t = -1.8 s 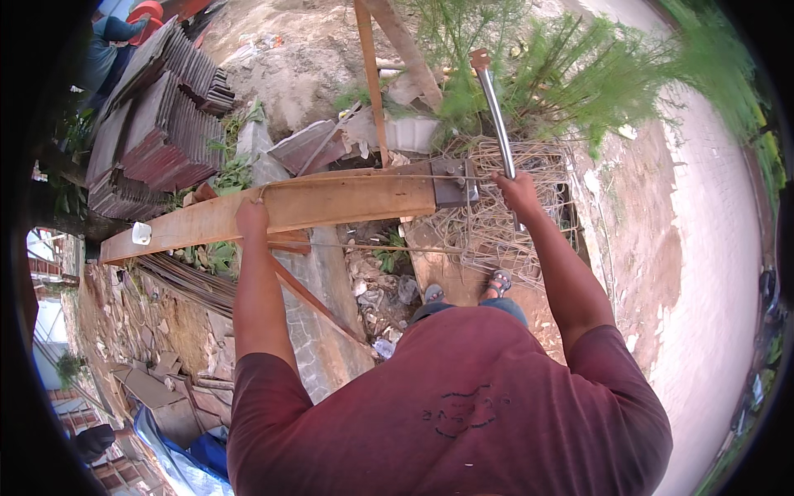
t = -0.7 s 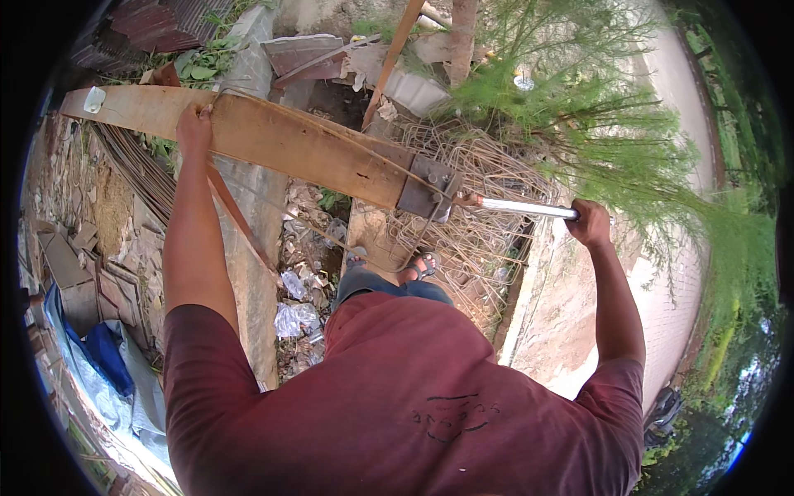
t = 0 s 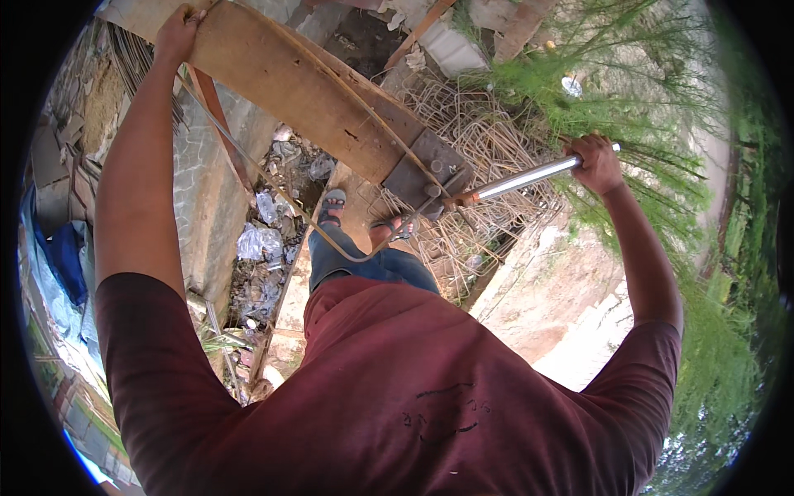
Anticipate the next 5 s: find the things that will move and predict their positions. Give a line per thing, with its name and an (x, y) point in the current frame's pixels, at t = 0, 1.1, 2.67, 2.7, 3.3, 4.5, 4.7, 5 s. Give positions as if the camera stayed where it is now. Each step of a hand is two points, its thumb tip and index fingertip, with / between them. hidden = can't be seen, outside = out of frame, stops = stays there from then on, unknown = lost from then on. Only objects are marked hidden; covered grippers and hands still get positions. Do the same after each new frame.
silver metal rebar bending lever: (527, 177) (440, 263) (448, 280) (450, 277) (515, 287) (487, 226) (491, 241) (491, 251)
bent rebar stirrup: (362, 109) (364, 75) (365, 67) (369, 69) (386, 106) (403, 210) (380, 220) (377, 233)
left hand: (201, 12)/(191, 9) (219, 1)/(208, 7) (219, 2)/(213, 3) (221, 1)/(216, 2) (288, 181)/(294, 170) (303, 155)/(301, 162) (302, 168)/(299, 175) (306, 184)/(305, 189)
right hand: (570, 155)/(578, 159) (448, 313)/(450, 315) (442, 308)/(453, 323) (444, 305)/(456, 319) (479, 319)/(466, 324) (473, 273)/(471, 286) (485, 283)/(482, 292) (488, 290)/(487, 299)

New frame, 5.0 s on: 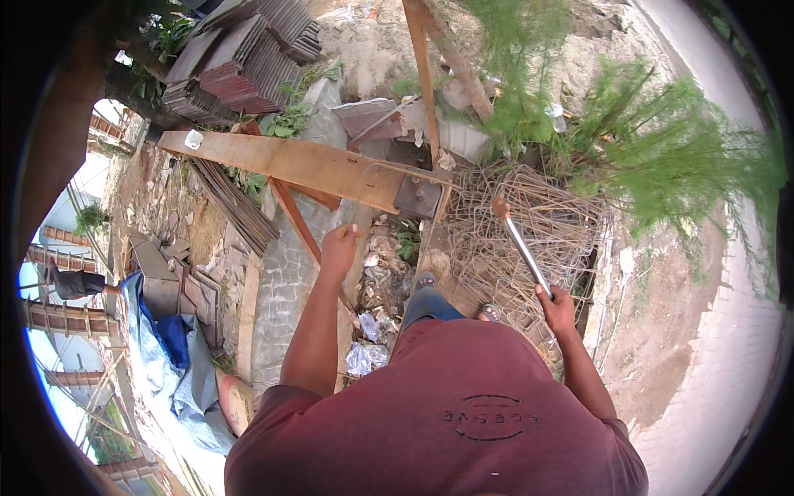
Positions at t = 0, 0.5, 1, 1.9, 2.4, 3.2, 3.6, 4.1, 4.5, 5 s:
silver metal rebar bending lever: (526, 254) (525, 242) (525, 248) (517, 260) (500, 249) (477, 264) (529, 216) (519, 174) (519, 178) (515, 208)
bent rebar stirrup: (418, 258) (412, 254) (394, 252) (398, 257) (399, 266) (398, 257) (401, 261) (406, 270) (407, 268) (401, 260)
left hand: (357, 226)/(360, 235) (341, 237)/(348, 251) (350, 218)/(350, 228) (350, 218)/(349, 232) (352, 219)/(351, 229) (351, 216)/(352, 228) (354, 220)/(355, 230) (358, 227)/(358, 238) (357, 225)/(359, 236) (350, 217)/(352, 229)
right hand: (538, 288)/(547, 303) (535, 276)/(542, 292) (537, 285)/(547, 299) (542, 292)/(560, 301) (525, 280)/(542, 289) (503, 289)/(522, 295) (558, 218)/(565, 213) (540, 155)/(538, 151) (539, 163)/(534, 157) (559, 209)/(563, 205)

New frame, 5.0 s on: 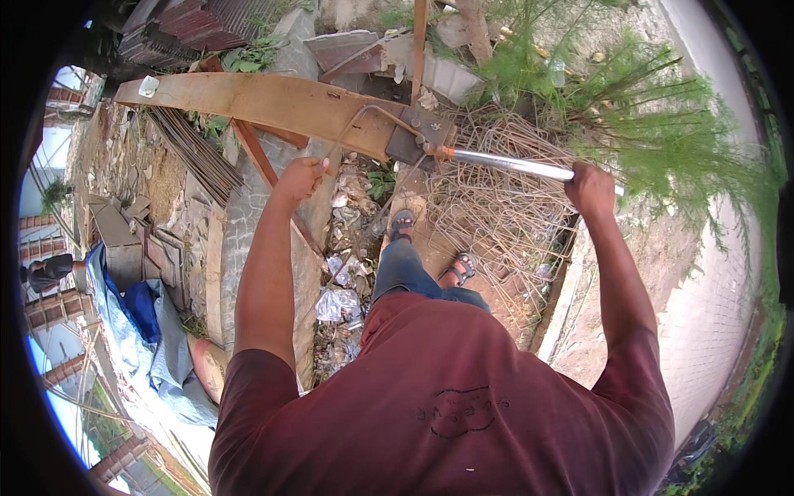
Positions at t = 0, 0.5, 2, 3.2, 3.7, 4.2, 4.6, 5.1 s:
silver metal rebar bending lever: (521, 165) (513, 188) hidden (504, 355) (508, 353) (526, 302) (586, 233) (626, 231)
bent rebar stirrup: (387, 211) (379, 198) (372, 188) (383, 176) (384, 175) (401, 206) (600, 251) (462, 325)
left hand: (329, 160)/(330, 174) (332, 146)/(333, 160) (348, 128)/(343, 123) (398, 154)/(392, 152) (395, 144)/(387, 141) (296, 152)/(308, 154) (327, 248)/(377, 232) (448, 390)/(511, 267)
right hand: (570, 175)/(575, 172) (551, 228)/(575, 239) (483, 391)/(476, 402) (496, 378)/(494, 390) (501, 375)/(496, 388) (507, 339)/(509, 345) (522, 293)/(519, 286) (538, 304)/(544, 300)

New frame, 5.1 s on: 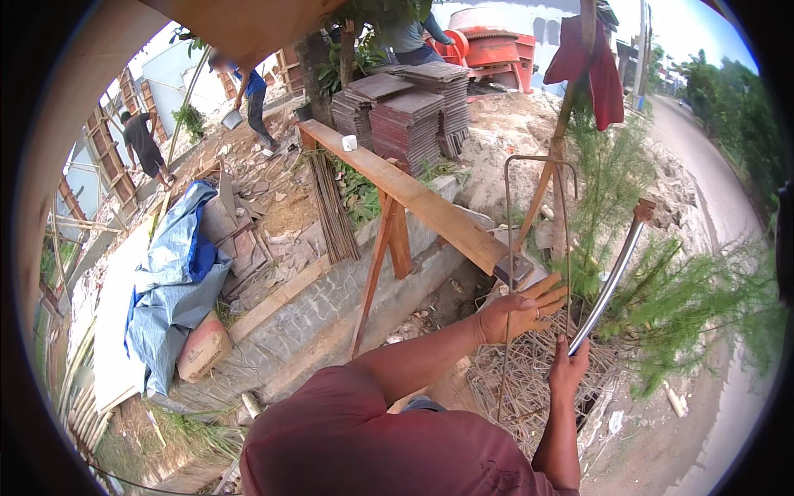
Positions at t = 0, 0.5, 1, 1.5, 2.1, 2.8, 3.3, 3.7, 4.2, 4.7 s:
silver metal rebar bending lever: (612, 283) (589, 285) (615, 306) (627, 358) (568, 454) (539, 487) outside outside (504, 349) (493, 265)
bent rebar stirrup: (537, 285) (521, 321) (540, 314) (560, 334) (499, 439) (523, 422) hidden hidden hidden hidden
left hand: (529, 303)/(558, 280) (517, 296)/(547, 288) (538, 302)/(563, 294) (545, 298)/(556, 311) (503, 419)/(509, 417) (530, 396)/(523, 399) (614, 350)/(602, 346) (337, 389)/(330, 386) (353, 417)/(350, 413) (333, 417)/(333, 415)
right hand: (566, 335)/(569, 340) (551, 343)/(560, 351) (563, 356)/(571, 363) (578, 378)/(580, 381) (543, 446)/(539, 447) outside outside outside (513, 391)/(517, 390) (521, 307)/(528, 312)

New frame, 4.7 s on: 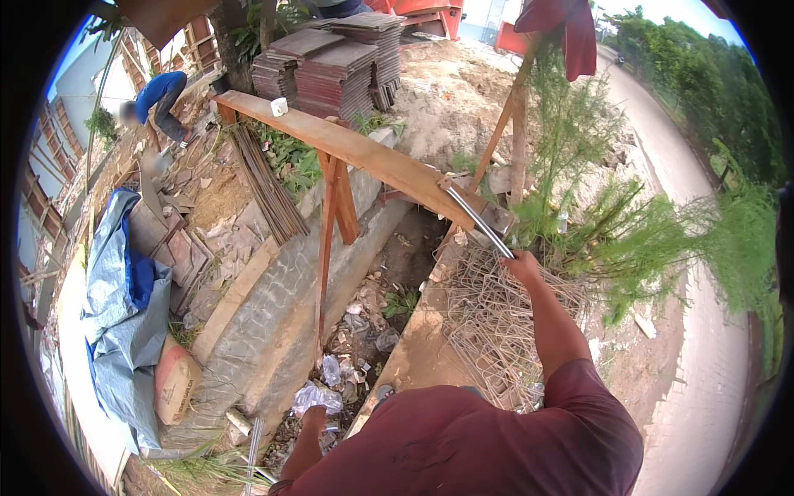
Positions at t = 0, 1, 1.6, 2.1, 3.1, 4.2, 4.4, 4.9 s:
silver metal rebar bending lever: (479, 222) (468, 198) stops
left hand: (329, 414)/(327, 412) (334, 345)/(315, 328) (479, 320)/(456, 330) (457, 300)/(458, 324) (546, 304)/(541, 274) (300, 382)/(300, 385) (306, 422)/(303, 421) (317, 338)/(316, 342)
right hand: (504, 260)/(511, 263) (562, 241)/(563, 226) (453, 331)/(439, 303) (450, 322)/(432, 302) (524, 352)/(497, 330) (407, 194)/(412, 176) (400, 198)/(404, 180) (401, 195)/(407, 172)

